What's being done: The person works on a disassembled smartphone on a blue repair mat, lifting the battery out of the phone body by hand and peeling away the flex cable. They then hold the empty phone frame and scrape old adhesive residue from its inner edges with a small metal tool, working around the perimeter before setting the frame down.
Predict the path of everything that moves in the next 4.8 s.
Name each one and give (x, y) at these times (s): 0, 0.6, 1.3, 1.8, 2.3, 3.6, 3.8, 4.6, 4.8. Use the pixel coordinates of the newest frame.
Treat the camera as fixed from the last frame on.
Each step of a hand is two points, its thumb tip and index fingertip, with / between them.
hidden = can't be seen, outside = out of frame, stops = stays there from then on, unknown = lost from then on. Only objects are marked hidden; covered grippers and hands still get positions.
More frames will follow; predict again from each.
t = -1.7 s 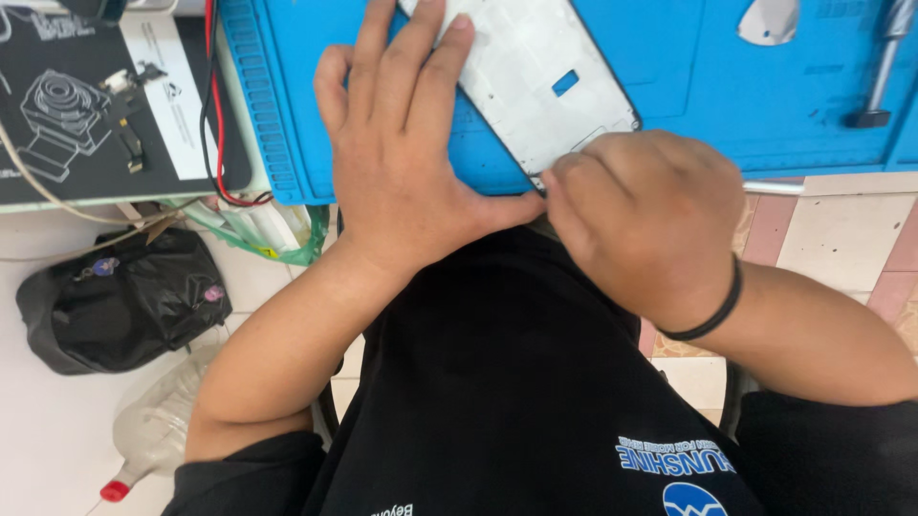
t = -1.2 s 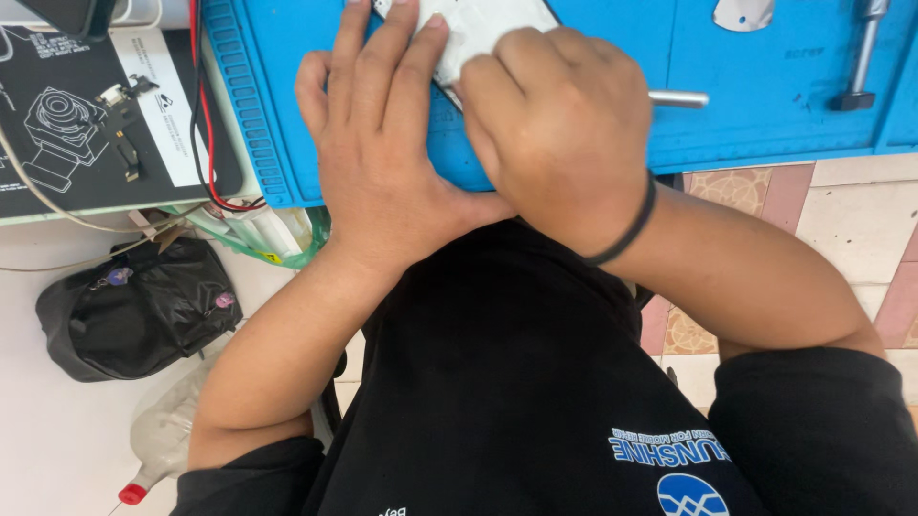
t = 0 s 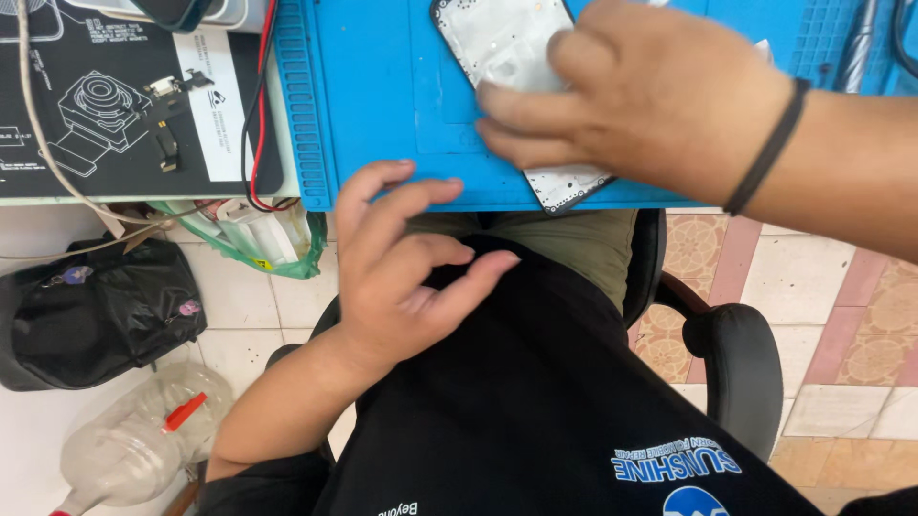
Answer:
silver phone frame with black rim: (514, 64) (566, 91) (581, 25) (579, 33) (583, 41) (582, 53) (582, 64) (576, 68) (578, 56)
silver metal scraping knife: (733, 63) outside (505, 81) (659, 150) (644, 166) (663, 152) (673, 147) (671, 98) (671, 75)
left hand: (505, 259)/(455, 260) (503, 184)/(415, 51) (508, 184)/outside (501, 181)/outside (493, 164)/outside (484, 164)/(420, 11) (482, 171)/(448, 31) (480, 179)/(481, 89) (486, 180)/(485, 86)
right hand: (577, 102)/(491, 104) (612, 126)/(582, 13) (509, 85)/(519, 82) (501, 95)/(520, 109) (484, 99)/(507, 114) (488, 125)/(516, 137) (490, 137)/(521, 146) (499, 171)/(514, 161) (503, 165)/(520, 155)

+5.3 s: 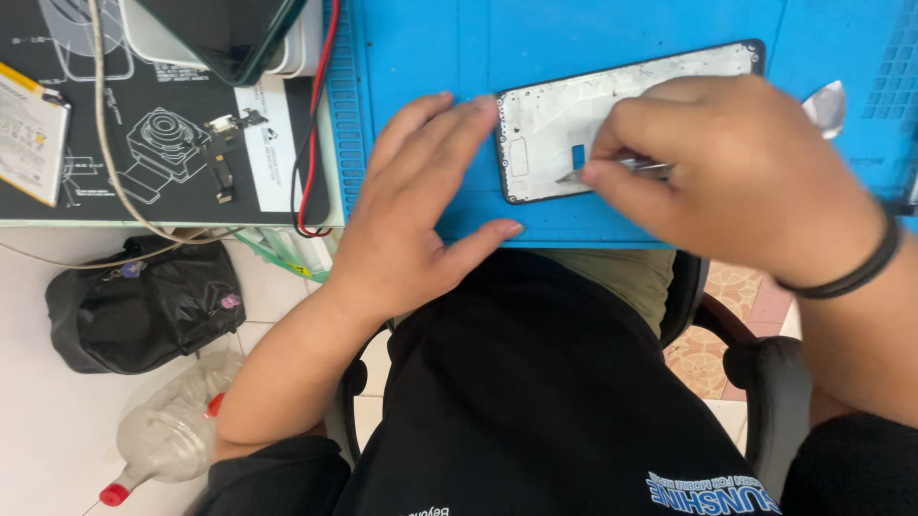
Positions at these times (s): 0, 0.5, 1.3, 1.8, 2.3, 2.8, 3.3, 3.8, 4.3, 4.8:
silver phone frame with black rim: (620, 112) (633, 120) (635, 116) (636, 117) (634, 114) (625, 130) (657, 71) (496, 102) (475, 243) (441, 227)
silver metal scraping knife: (638, 168) (726, 221) (728, 181) (727, 184) (739, 184) (686, 255) (709, 239) (750, 207) (801, 168) (789, 136)
left hand: (514, 227)/(489, 109) (516, 214)/(467, 60) (522, 215)/(478, 69) (516, 215)/(477, 74) (514, 220)/(471, 86) (571, 194)/(553, 39) (590, 168)/(576, 127) (464, 139)/(488, 50) (543, 309)/(504, 126) (520, 282)/(481, 131)
right hand: (588, 172)/(607, 162) (546, 185)/(569, 199) (534, 192)/(558, 194) (538, 190)/(564, 195) (543, 191)/(567, 181) (628, 240)/(638, 217) (660, 233)/(667, 198) (590, 147)/(589, 120) (593, 155)/(617, 162) (564, 154)/(599, 157)

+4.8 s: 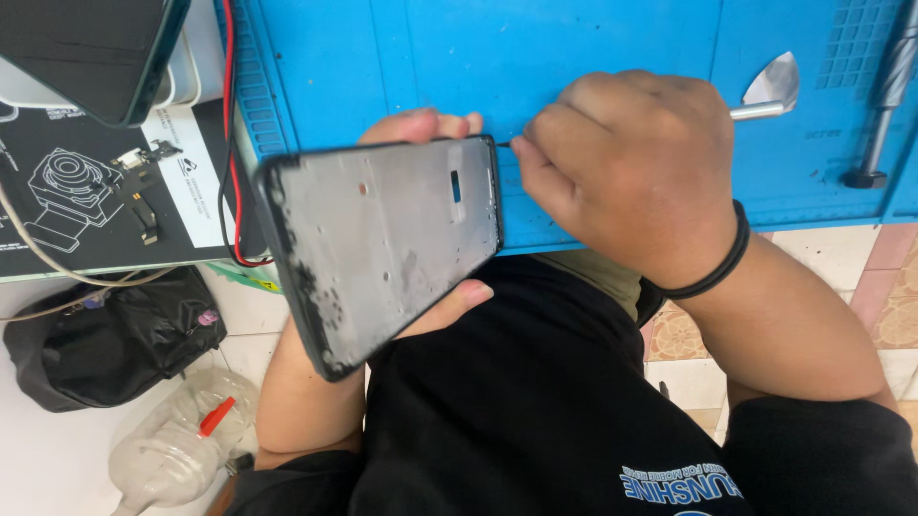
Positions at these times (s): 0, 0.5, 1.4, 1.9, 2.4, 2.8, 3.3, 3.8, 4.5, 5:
silver phone frame with black rim: (394, 244) (391, 246) (385, 255) (387, 256) (372, 250) (360, 242) (381, 251) (359, 226) (381, 251) (390, 249)
silver metal scraping knife: (746, 112) (737, 124) (729, 142) (728, 134) (721, 157) (723, 158) (724, 156) (745, 166) (719, 151) (712, 163)
left hand: (487, 289)/(424, 138) (484, 284)/(435, 160) (483, 283)/(429, 167) (481, 285)/(427, 171) (471, 281)/(414, 164) (462, 281)/(402, 156) (479, 282)/(425, 167) (468, 274)/(401, 149) (482, 280)/(424, 165) (488, 275)/(432, 146)
right hand: (519, 148)/(556, 149) (517, 148)/(546, 161) (509, 157)/(540, 165) (515, 168)/(537, 175) (504, 163)/(539, 171) (505, 164)/(539, 168) (509, 164)/(540, 170) (527, 148)/(557, 154) (512, 156)/(539, 165) (508, 154)/(537, 161)

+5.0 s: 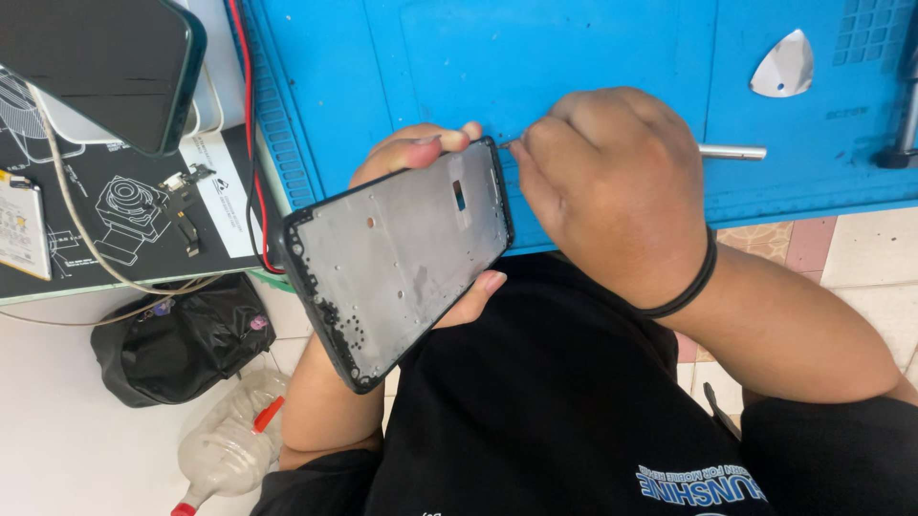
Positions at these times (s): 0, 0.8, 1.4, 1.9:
silver phone frame with black rim: (404, 252) (410, 151) (464, 109) (433, 157)
silver metal scraping knife: (720, 152) (585, 76) (668, 99) (758, 123)
left hand: (502, 274)/(437, 153) (486, 251)/(478, 116) (439, 118)/(408, 63) (427, 223)/(394, 188)
right hand: (519, 154)/(546, 160) (599, 94)/(612, 92) (357, 71)/outside unknown

